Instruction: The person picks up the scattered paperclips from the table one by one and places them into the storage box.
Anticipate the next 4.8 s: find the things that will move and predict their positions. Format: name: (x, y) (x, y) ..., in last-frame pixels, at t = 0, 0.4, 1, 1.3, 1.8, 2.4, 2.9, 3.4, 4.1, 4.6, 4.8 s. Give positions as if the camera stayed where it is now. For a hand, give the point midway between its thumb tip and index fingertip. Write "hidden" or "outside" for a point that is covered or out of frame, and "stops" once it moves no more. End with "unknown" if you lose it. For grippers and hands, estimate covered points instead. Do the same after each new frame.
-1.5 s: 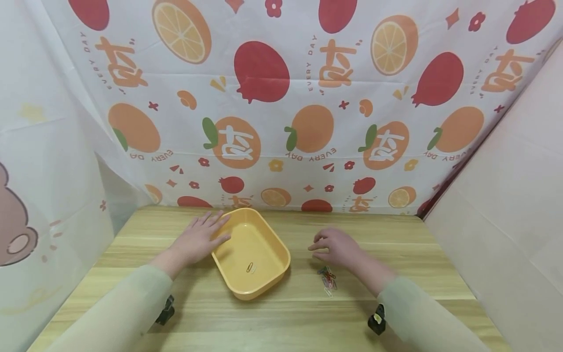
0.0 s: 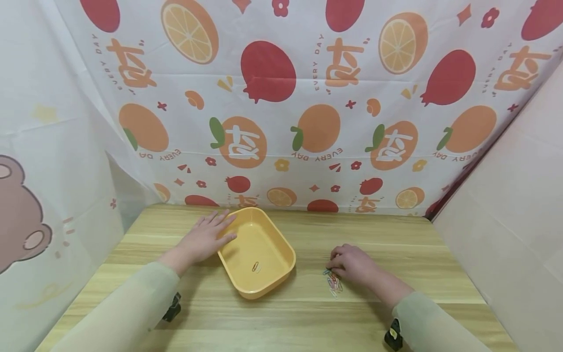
green paperclip: (329, 270) (329, 270) (328, 271) (328, 272) (328, 271) (328, 271) (328, 268) (327, 260) (315, 253) (294, 256) (285, 256)
right hand: (314, 271) (315, 272) (318, 275) (317, 274) (315, 275) (315, 275) (316, 269) (313, 263) (300, 254) (280, 256) (270, 257)

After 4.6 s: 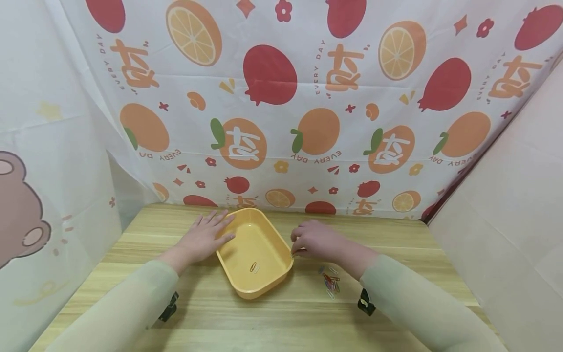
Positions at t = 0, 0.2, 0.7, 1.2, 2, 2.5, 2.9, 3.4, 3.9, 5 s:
green paperclip: (293, 256) (284, 256) (266, 260) (258, 263) stops
right hand: (279, 256) (269, 257) (254, 261) (247, 268) (241, 273) (239, 265) (241, 257) (255, 250) (276, 254) (320, 269)

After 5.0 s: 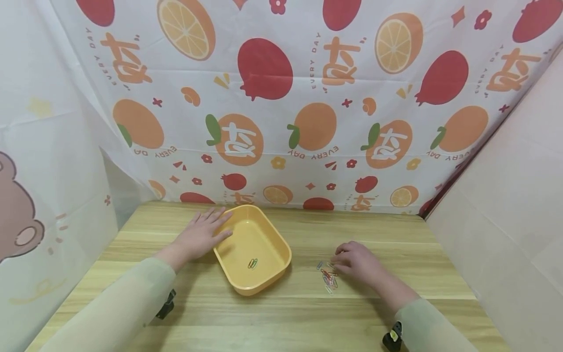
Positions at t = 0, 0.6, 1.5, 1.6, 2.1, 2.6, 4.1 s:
light blue paperclip: (332, 265) (332, 265) (332, 267) (332, 266) (332, 266) (331, 263) (310, 244)
right hand: (318, 266) (317, 268) (317, 270) (317, 270) (317, 270) (318, 266) (296, 245)

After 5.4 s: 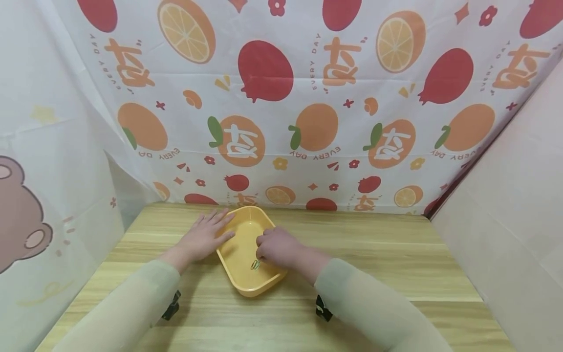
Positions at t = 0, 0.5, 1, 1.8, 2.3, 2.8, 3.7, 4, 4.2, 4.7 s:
right hand: (247, 261) (245, 264) (244, 264) (248, 246) (269, 237) (295, 247) (322, 274) stops

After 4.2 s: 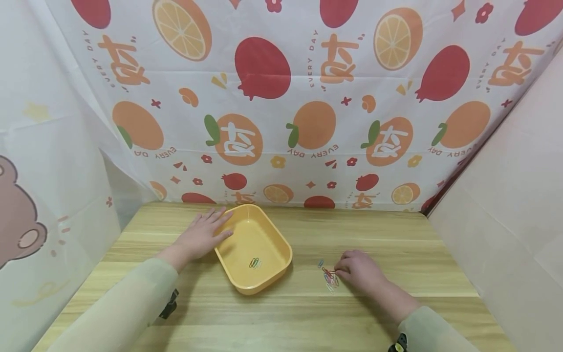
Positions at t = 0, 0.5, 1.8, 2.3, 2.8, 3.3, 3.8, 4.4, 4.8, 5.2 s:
red paperclip: (333, 273) (334, 272) (334, 272) (333, 273) (334, 274) (336, 274) (337, 273) (335, 269) (334, 264) (327, 259)
right hand: (321, 274) (321, 274) (322, 275) (323, 275) (324, 277) (323, 277) (324, 276) (323, 272) (320, 267) (315, 261)

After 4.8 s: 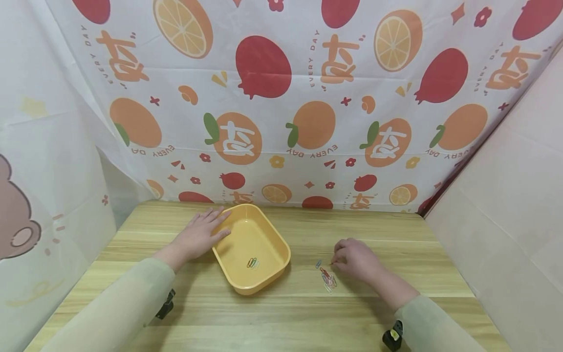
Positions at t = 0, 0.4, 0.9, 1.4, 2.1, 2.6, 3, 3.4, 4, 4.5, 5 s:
red paperclip: (332, 264) (325, 259) (315, 251) (293, 243) (267, 244) (256, 255) (253, 259) stops
right hand: (318, 267) (313, 261) (302, 253) (280, 245) (256, 245) (241, 257) (240, 262) (238, 263) (238, 255) (250, 249) (275, 251)

